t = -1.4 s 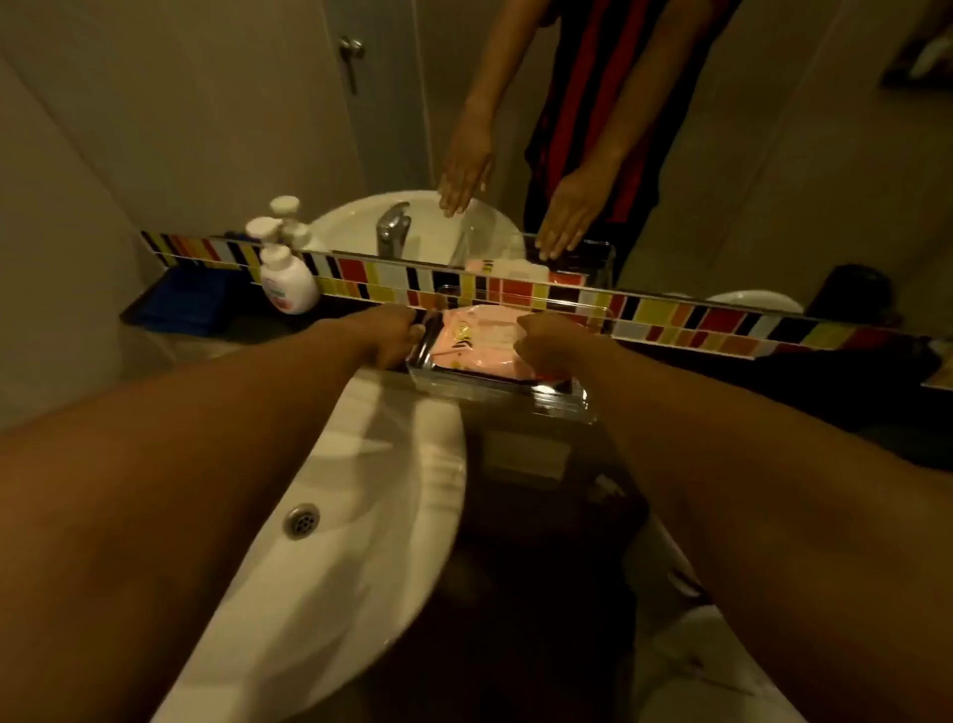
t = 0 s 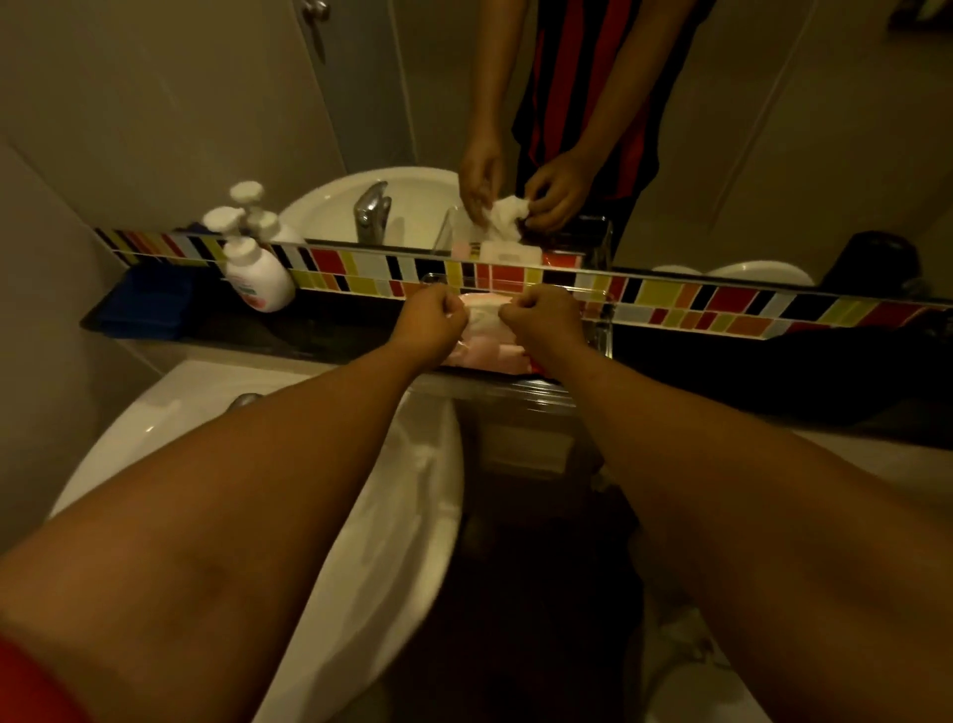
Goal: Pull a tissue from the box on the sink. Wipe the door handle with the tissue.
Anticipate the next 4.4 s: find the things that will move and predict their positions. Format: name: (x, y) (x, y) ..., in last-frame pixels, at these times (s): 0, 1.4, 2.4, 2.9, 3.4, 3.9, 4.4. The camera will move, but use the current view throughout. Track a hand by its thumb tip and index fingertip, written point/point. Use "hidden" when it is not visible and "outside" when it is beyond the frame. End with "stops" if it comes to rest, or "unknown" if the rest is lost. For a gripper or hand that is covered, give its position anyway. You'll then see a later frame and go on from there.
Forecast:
white tissue: (485, 316) hidden hidden hidden outside outside outside

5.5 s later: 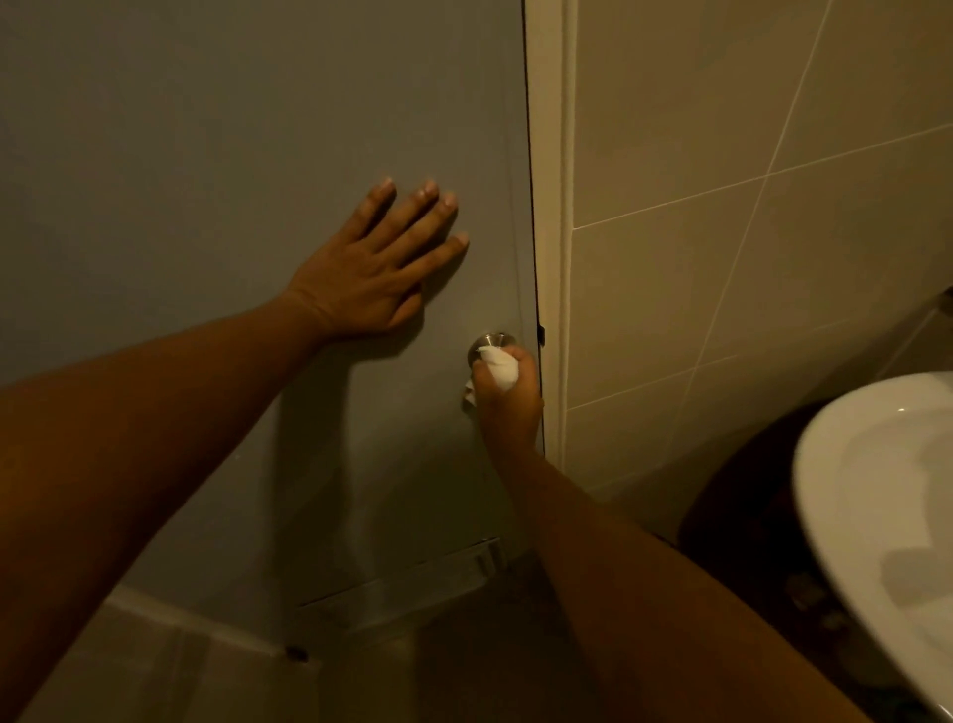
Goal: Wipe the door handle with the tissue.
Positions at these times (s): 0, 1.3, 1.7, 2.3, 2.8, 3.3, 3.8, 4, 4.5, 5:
white tissue: (497, 368) (499, 374) (491, 377) (492, 368) (481, 378) (498, 415) (479, 378) (482, 380) (493, 385) (519, 372)
left hand: (426, 282)/(458, 222) (430, 276)/(462, 218) (431, 279)/(463, 219) (432, 279)/(465, 218) (432, 279)/(462, 218) (430, 277)/(460, 217) (430, 279)/(460, 218) (430, 280)/(460, 217) (472, 323)/(469, 289) (530, 378)/(497, 345)
right hand: (480, 361)/(492, 348) (518, 359)/(500, 366) (493, 382)/(508, 342) (504, 376)/(518, 345) (486, 389)/(480, 355) (504, 384)/(500, 362) (490, 380)/(482, 351) (485, 391)/(479, 353) (524, 392)/(512, 347) (577, 332)/(546, 292)

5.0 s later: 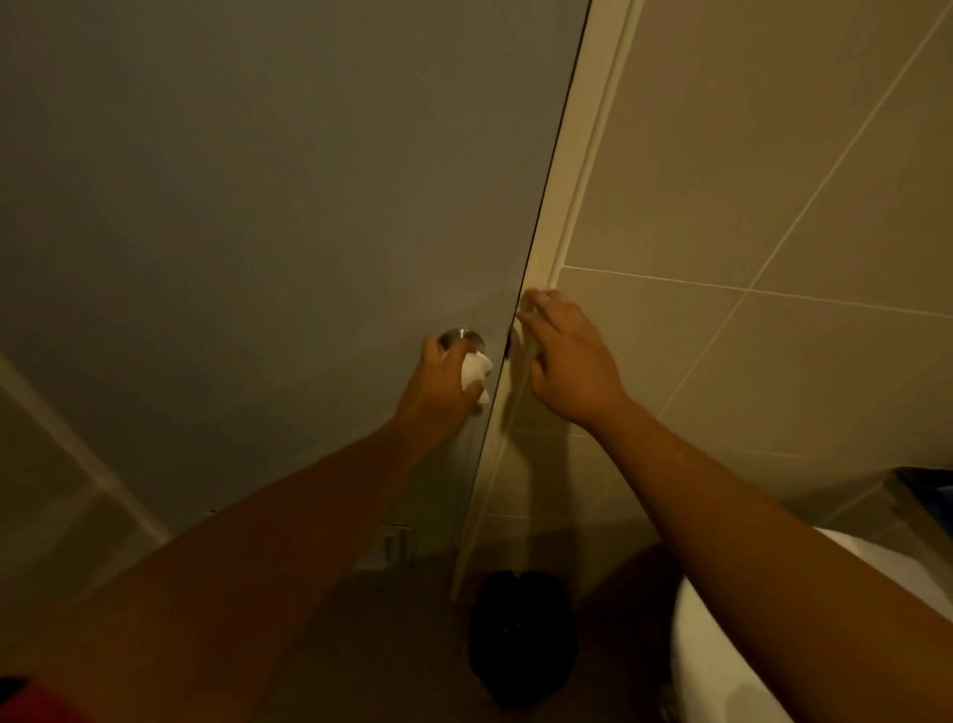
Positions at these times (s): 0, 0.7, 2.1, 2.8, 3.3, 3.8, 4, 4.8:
white tissue: (475, 371) (462, 348) (472, 365) (459, 397) (471, 365) (458, 369) stops
left hand: (482, 380)/(467, 341) (448, 342)/(448, 366) (462, 377)/(465, 344) (454, 390)/(456, 362) (455, 373)/(453, 341) (442, 375)/(445, 344) (447, 378)/(456, 344) (451, 380)/(453, 348)
right hand: (532, 353)/(522, 310) (523, 294)/(487, 241) (516, 293)/(484, 238) (514, 298)/(484, 239) (514, 349)/(491, 308) (463, 377)/(459, 346) (462, 379)/(470, 354) (458, 381)/(470, 358)

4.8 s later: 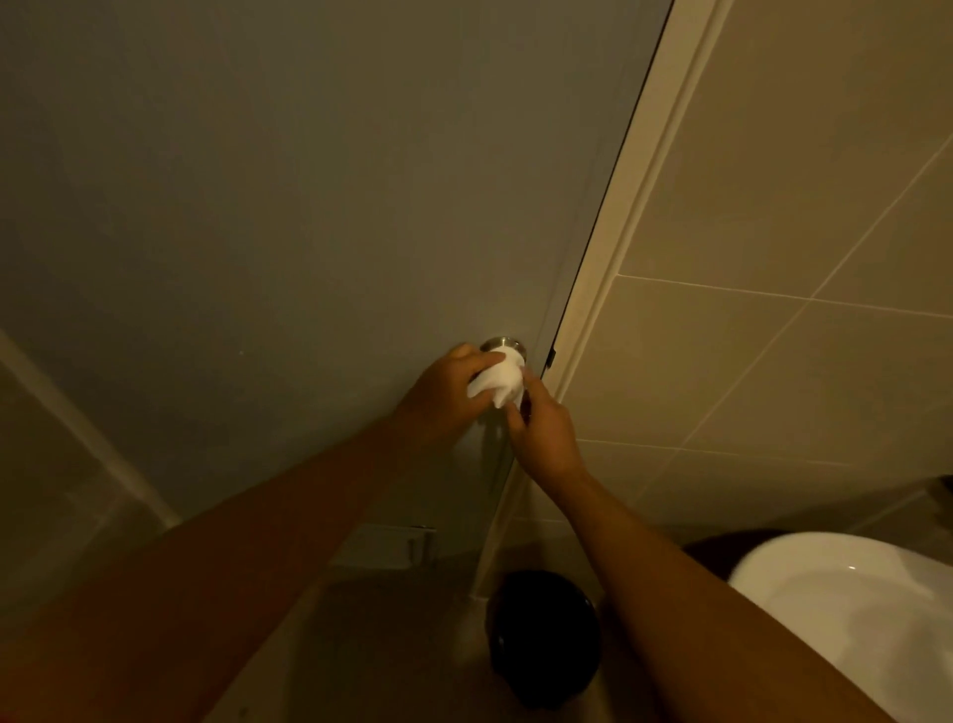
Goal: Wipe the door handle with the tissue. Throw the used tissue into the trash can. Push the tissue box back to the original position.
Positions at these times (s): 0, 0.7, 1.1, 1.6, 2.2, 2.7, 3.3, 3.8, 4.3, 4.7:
white tissue: (500, 379) (507, 414) (576, 460) (623, 541) (565, 629) (558, 623) (537, 655) (537, 655) (537, 655) hidden
left hand: (496, 392)/(494, 358) (478, 433)/(471, 430) (550, 470)/(534, 463) (611, 554)/(602, 546) (555, 611)/(550, 602) (549, 596)/(545, 590) (543, 593)/(540, 593) (606, 527)/(610, 505) (944, 428)/(950, 395) outside
right hand: (502, 393)/(511, 368) (531, 431)/(531, 437) (615, 482)/(618, 493) (694, 591)/(689, 583) (617, 653)/(609, 641) (593, 641)/(593, 635) (594, 637)/(596, 621) (664, 589)/(663, 566) outside outside

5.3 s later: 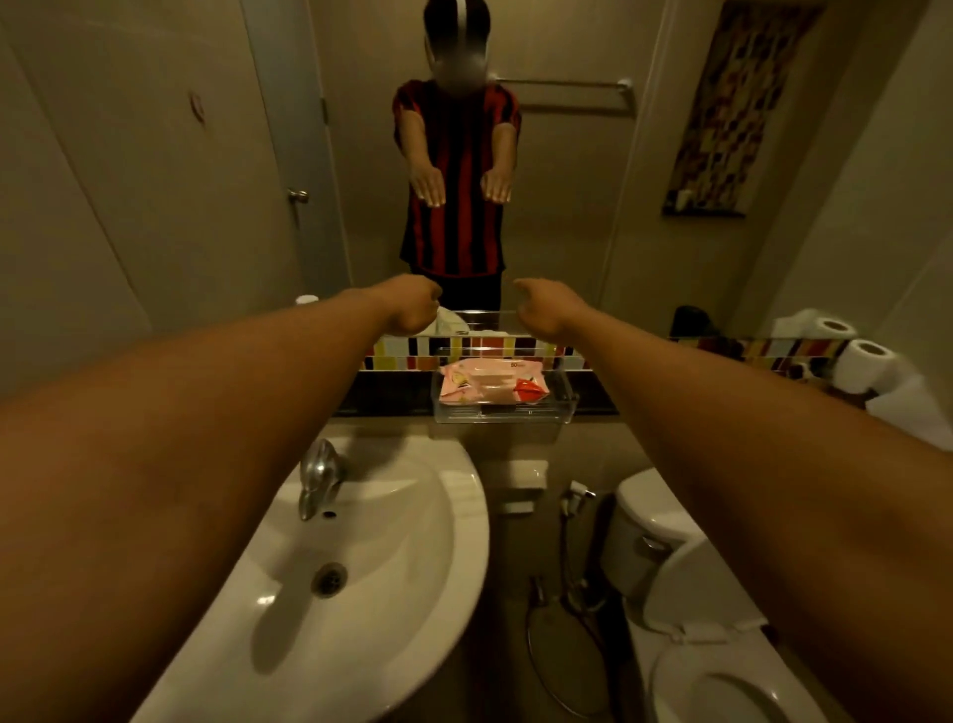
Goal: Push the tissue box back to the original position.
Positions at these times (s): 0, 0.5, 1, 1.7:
left hand: (432, 305)/(436, 289) (473, 359)/(471, 351) (483, 389)/(481, 383) (470, 372)/(467, 360)
right hand: (525, 312)/(516, 280) (523, 361)/(513, 349) (510, 390)/(508, 391) (509, 383)/(503, 374)

